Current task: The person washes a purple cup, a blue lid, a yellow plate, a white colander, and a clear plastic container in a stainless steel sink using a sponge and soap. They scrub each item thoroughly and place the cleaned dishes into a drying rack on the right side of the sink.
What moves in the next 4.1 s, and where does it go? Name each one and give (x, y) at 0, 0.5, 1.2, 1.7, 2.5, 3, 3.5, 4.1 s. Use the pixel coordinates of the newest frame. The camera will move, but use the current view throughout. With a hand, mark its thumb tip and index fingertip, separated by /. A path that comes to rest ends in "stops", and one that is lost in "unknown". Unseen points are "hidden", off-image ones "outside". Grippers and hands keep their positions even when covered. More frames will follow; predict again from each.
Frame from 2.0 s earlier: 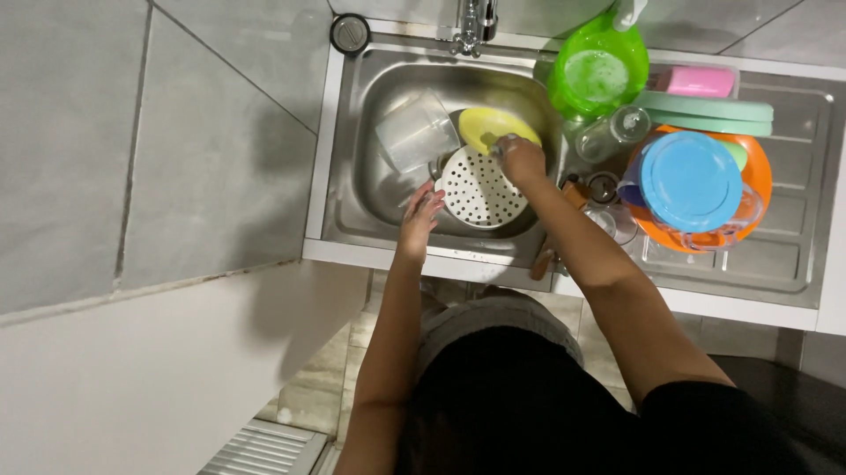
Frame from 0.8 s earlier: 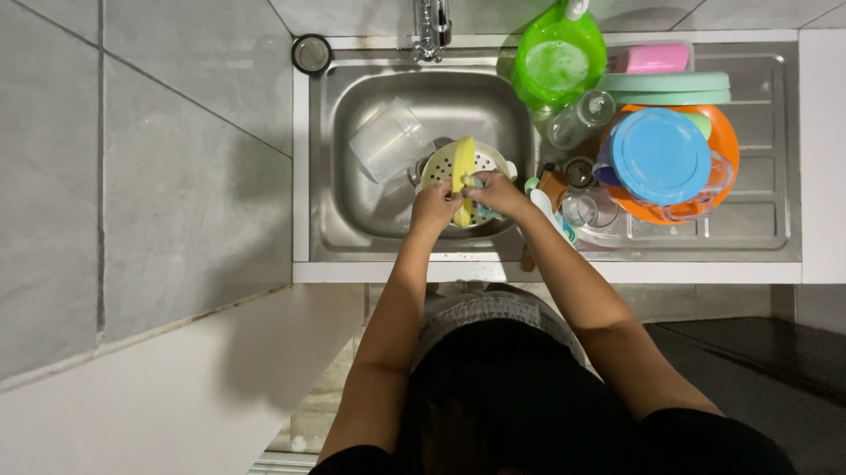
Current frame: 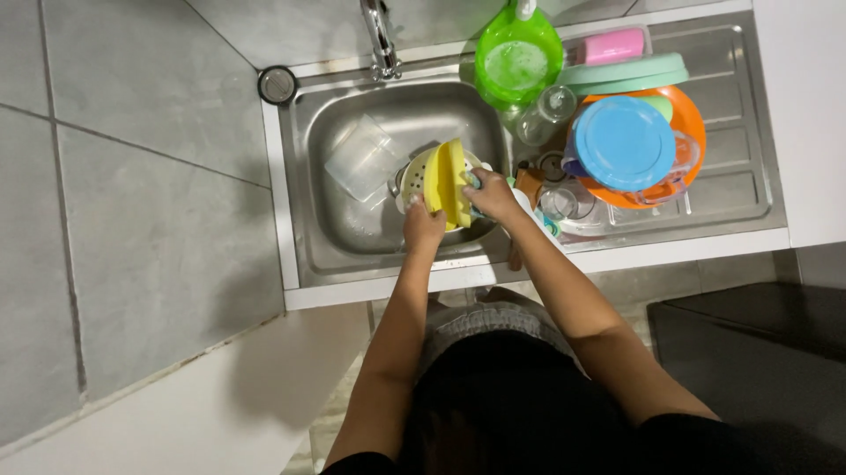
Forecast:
yellow plastic plate: (456, 182) (445, 184) (437, 162) (424, 165) (423, 146) (429, 156) (429, 153) (440, 139)
yellow plastic plate: (438, 187) hidden hidden (424, 206) stops
soapy blue-green sponge: (473, 181) (450, 208) (443, 178) (440, 191) (451, 178) (458, 162) (456, 184) (446, 192)
left hand: (442, 209)/(428, 195) (411, 187)/(408, 174) (388, 175)/(384, 157) (378, 168)/(376, 152) (380, 152)/(377, 132) (383, 166)/(382, 150) (382, 159)/(384, 149) (394, 147)/(404, 141)
right hand: (463, 191)/(469, 175) (446, 217)/(439, 191) (446, 198)/(419, 179) (434, 199)/(428, 186) (452, 183)/(453, 165) (460, 164)/(461, 145) (458, 193)/(452, 177) (454, 205)/(439, 187)

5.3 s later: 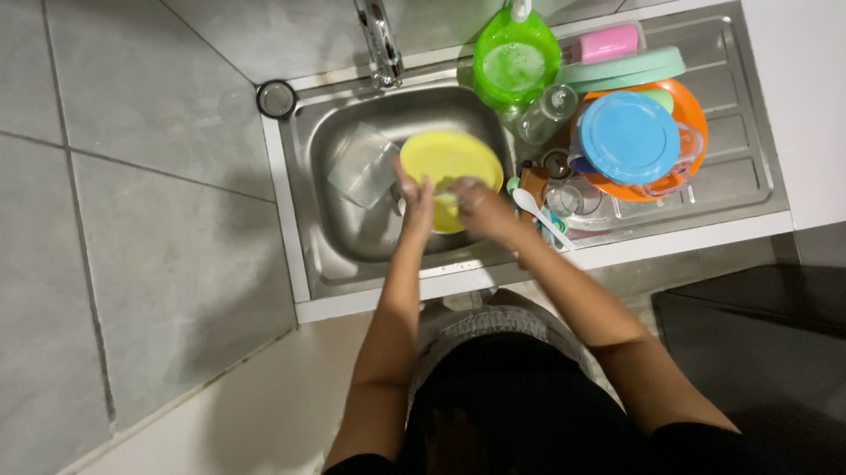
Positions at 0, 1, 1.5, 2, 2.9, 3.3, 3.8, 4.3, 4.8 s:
yellow plastic plate: (451, 162) (470, 163) (440, 148) (458, 167) (463, 160) (459, 168) (458, 170) (423, 151) (452, 166)
soapy blue-green sponge: (453, 197) (448, 154) (440, 179) (454, 145) (419, 181) (446, 146) (432, 162) (422, 187) (405, 187)
left hand: (413, 173)/(388, 162) (463, 194)/(449, 178) (421, 177)/(412, 164) (447, 201)/(445, 185) (441, 185)/(437, 174) (446, 193)/(423, 177) (447, 196)/(428, 179) (404, 181)/(399, 172) (432, 197)/(425, 184)
right hand: (462, 210)/(446, 182) (432, 176)/(441, 157) (438, 188)/(439, 159) (447, 152)/(444, 147) (420, 184)/(413, 168) (435, 154)/(438, 149) (423, 159)/(428, 160) (419, 196)/(418, 166) (408, 199)/(400, 189)

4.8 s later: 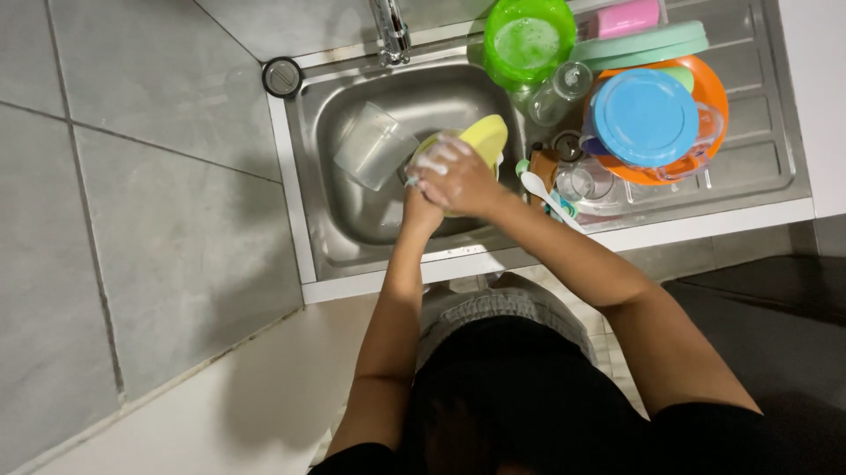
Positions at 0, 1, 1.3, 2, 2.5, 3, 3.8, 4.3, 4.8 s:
yellow plastic plate: (469, 150) (424, 123) (428, 136) (491, 171) (532, 208) (696, 243) (669, 221) stops
yellow plastic plate: (452, 181) (452, 181) (452, 181) (452, 181) (452, 181) (452, 181) (452, 181) (482, 166) (471, 170)
white colander: (456, 175) (456, 175) (456, 175) (456, 175) (456, 175) (456, 175) (456, 175) (481, 168) (471, 184)
soapy blue-green sponge: (422, 169) (420, 162) (487, 122) (484, 227) (536, 248) (647, 264) (595, 233) (475, 208) (482, 189)
left hand: (447, 182)/(441, 168) (407, 160)/(397, 149) (392, 169)/(390, 156) (442, 191)/(447, 174) (465, 195)/(476, 187) (588, 229)/(589, 226) (592, 223)/(594, 213) (461, 219)/(455, 208) (433, 211)/(426, 197)
right hand: (424, 182)/(417, 171) (420, 177)/(415, 150) (493, 113)/(491, 103) (491, 243)/(481, 224) (540, 264)/(533, 240) (656, 279)/(651, 259) (599, 245)/(598, 220) (477, 214)/(474, 203) (472, 196)/(475, 183)

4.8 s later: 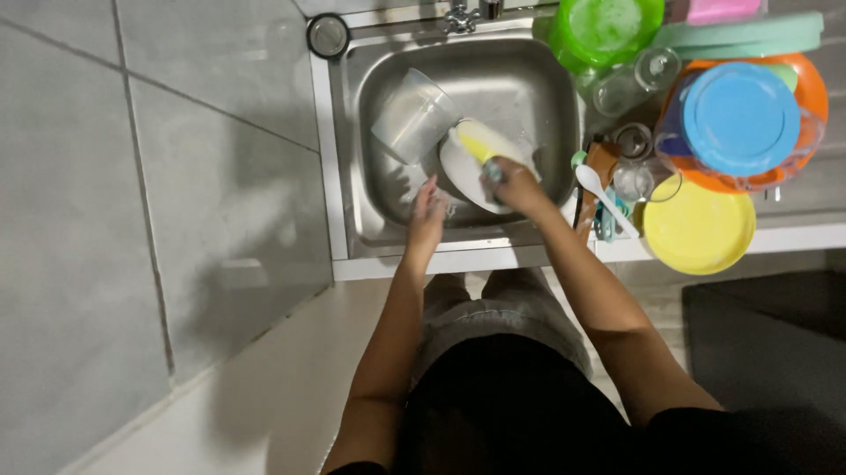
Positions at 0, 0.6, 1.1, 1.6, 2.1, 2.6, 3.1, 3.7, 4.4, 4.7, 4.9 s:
yellow plastic plate: (484, 153) (490, 168) (504, 175) (516, 180) (493, 173) (490, 156) (486, 141) (496, 141) (489, 130) (489, 122) (479, 119)
white colander: (482, 168) (467, 158) (483, 163) (500, 155) (464, 151) (451, 160) (458, 157) stops
soapy blue-green sponge: (493, 174) (494, 187) (510, 178) (517, 186) (518, 183) (496, 174) (485, 187) (580, 2) (527, 40) (493, 105) (471, 150)
left hand: (440, 194)/(434, 179) (477, 187)/(461, 144) (493, 194)/(481, 148) (495, 191)/(501, 151) (474, 179)/(461, 134) (426, 170)/(401, 149) (458, 157)/(424, 144) (466, 154)/(457, 143) (454, 139)/(449, 138) (442, 134)/(444, 126) (426, 137)/(422, 122)
right hand: (482, 181)/(486, 167) (485, 164)/(482, 162) (504, 160)/(489, 156) (535, 151)/(512, 154) (505, 165)/(504, 161) (482, 183)/(484, 171) (489, 195)/(474, 179) (546, 19)/outside (534, 29)/outside (485, 122)/(493, 84) (473, 174)/(452, 150)

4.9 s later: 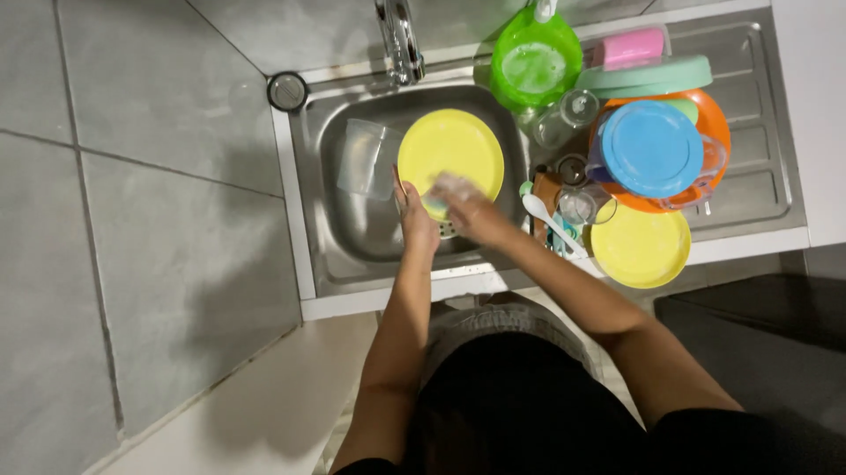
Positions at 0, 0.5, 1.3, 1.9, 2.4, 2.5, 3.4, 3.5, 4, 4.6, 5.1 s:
yellow plastic plate: (451, 164) (445, 174) (449, 185) (452, 179) (453, 176) (431, 172) (445, 178) (430, 178) (463, 188) (461, 195) (450, 185)
soapy blue-green sponge: (446, 193) (448, 201) (468, 148) (438, 232) (442, 231) (460, 225) (448, 226) (462, 217) (472, 203) (475, 153) (474, 130)
left hand: (403, 183)/(397, 168) (392, 190)/(393, 173) (405, 186)/(403, 174) (401, 194)/(405, 182) (409, 188)/(418, 182) (395, 188)/(414, 184) (409, 195)/(420, 194) (391, 194)/(409, 189) (459, 222)/(420, 180) (457, 213)/(450, 200) (438, 202)/(429, 188)
right hand: (449, 215)/(428, 194) (448, 218)/(430, 208) (464, 158)/(455, 149) (444, 241)/(419, 227) (450, 242)/(423, 222) (468, 235)/(445, 220) (466, 232)/(437, 220) (470, 220)/(456, 211) (472, 222)/(458, 193) (461, 161)/(461, 149) (469, 139)/(472, 123)

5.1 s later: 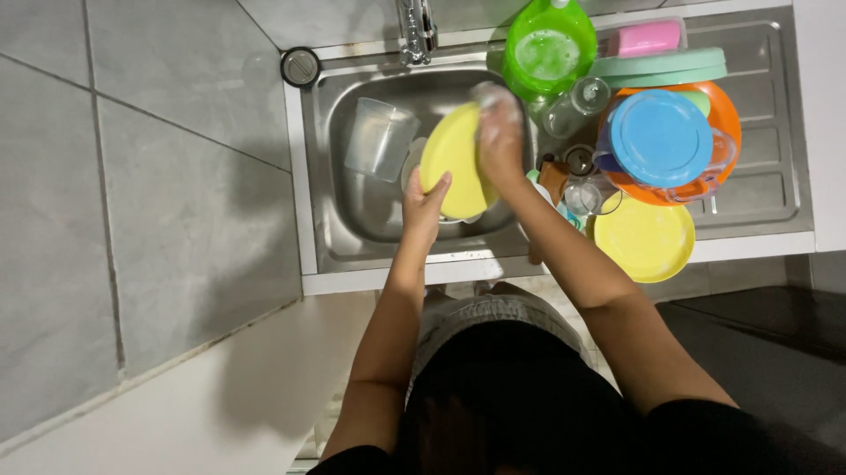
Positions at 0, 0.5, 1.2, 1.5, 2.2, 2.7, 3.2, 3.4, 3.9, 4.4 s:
yellow plastic plate: (463, 161) (459, 158) (471, 162) (470, 178) (477, 157) (442, 140) (470, 169) (470, 173) (448, 154) (453, 151)
soapy blue-green sponge: (490, 106) (498, 120) (440, 149) (483, 122) (442, 144) (458, 179) (460, 152) (498, 116) (480, 133) (511, 152)
left hand: (451, 177)/(442, 163) (446, 175)/(437, 160) (453, 182)/(449, 172) (458, 182)/(453, 171) (456, 174)/(452, 165) (413, 166)/(409, 158) (454, 193)/(453, 180) (457, 187)/(451, 178) (425, 171)/(420, 162) (410, 174)/(401, 164)
right hand: (485, 114)/(489, 99) (495, 127)/(504, 99) (425, 169)/(428, 160) (471, 118)/(470, 116) (425, 162)/(429, 139) (437, 192)/(429, 170) (455, 158)/(455, 145) (490, 102)/(488, 124) (459, 141)/(473, 118) (524, 111)/(510, 122)

